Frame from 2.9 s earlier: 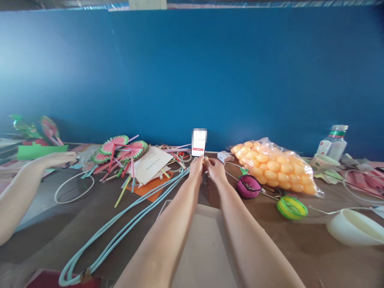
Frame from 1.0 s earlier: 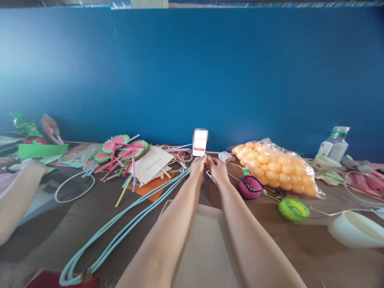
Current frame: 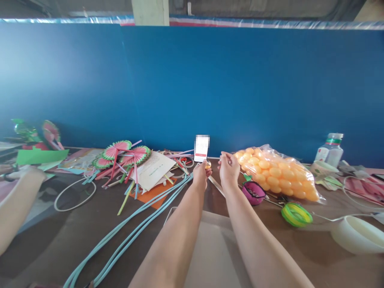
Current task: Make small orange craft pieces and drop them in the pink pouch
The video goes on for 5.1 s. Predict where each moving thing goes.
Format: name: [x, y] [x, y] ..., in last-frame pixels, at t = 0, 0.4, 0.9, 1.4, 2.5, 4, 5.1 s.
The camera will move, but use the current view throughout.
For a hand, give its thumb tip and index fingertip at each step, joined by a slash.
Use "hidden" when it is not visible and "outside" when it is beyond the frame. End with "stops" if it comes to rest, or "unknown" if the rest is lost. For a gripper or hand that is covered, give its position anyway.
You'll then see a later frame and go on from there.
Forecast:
right hand: [223, 153]/[221, 152] [244, 138]/[241, 138] [259, 191]/[255, 193] [256, 188]/[252, 189] unknown

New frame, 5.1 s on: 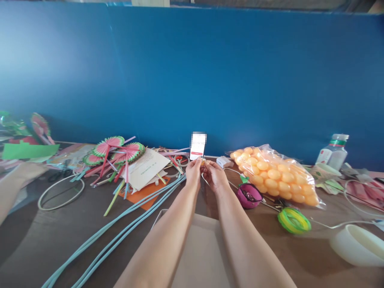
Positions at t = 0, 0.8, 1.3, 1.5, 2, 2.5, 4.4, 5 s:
small orange craft piece: [203, 164] [203, 163] [203, 164] [203, 163] [203, 163] [203, 162] [204, 165] [194, 168]
left hand: [201, 156]/[202, 160] [202, 155]/[202, 160] [202, 155]/[202, 161] [201, 155]/[202, 161] [201, 155]/[201, 159] [201, 155]/[202, 160] [203, 155]/[202, 161] [189, 159]/[192, 163]
right hand: [203, 161]/[205, 162] [204, 162]/[206, 163] [204, 162]/[207, 163] [204, 161]/[207, 163] [203, 162]/[206, 162] [204, 161]/[207, 162] [206, 159]/[207, 164] [205, 182]/[205, 179]

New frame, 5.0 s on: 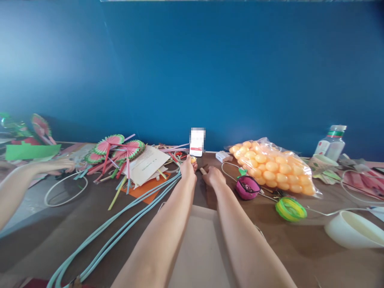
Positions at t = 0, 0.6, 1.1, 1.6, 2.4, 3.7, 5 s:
wooden-handled hammer: [204, 173] [219, 177] stops
right hand: [205, 176]/[205, 173] [204, 163]/[202, 157] stops

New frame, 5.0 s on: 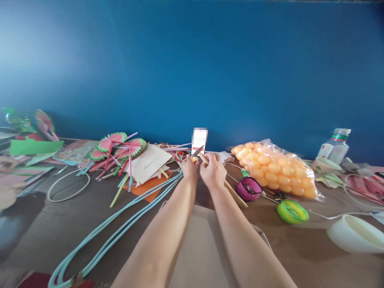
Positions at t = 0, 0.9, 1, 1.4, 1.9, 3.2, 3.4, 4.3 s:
small orange craft piece: [194, 161] [195, 161] [194, 161] [195, 162] [195, 162] [193, 159] [194, 158] [203, 157]
wooden-handled hammer: [221, 177] [221, 178] [221, 177] [221, 178] [221, 179] [210, 171] [211, 172] [219, 175]
left hand: [188, 155]/[191, 155] [188, 156]/[191, 157] [188, 155]/[191, 156] [188, 155]/[191, 156] [188, 156]/[192, 157] [187, 152]/[190, 153] [189, 151]/[191, 153] [199, 151]/[203, 151]
right hand: [205, 163]/[204, 157] [205, 164]/[203, 158] [205, 164]/[204, 157] [205, 164]/[204, 158] [205, 165]/[204, 158] [210, 170]/[209, 168] [210, 174]/[209, 170] [209, 154]/[206, 154]

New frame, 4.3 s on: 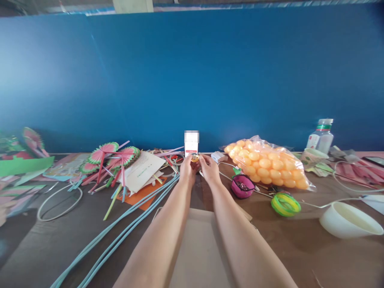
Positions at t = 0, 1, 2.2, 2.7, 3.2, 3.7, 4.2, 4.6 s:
small orange craft piece: [195, 159] [197, 157] [203, 156] stops
left hand: [190, 153]/[194, 154] [195, 150]/[196, 147] [205, 155]/[202, 147] unknown
right hand: [200, 156]/[198, 156] [200, 154]/[198, 151] [207, 151]/[203, 151] [207, 153]/[206, 153] [207, 155]/[206, 154] [206, 154]/[205, 154] [210, 151]/[205, 153] [206, 153]/[204, 153]

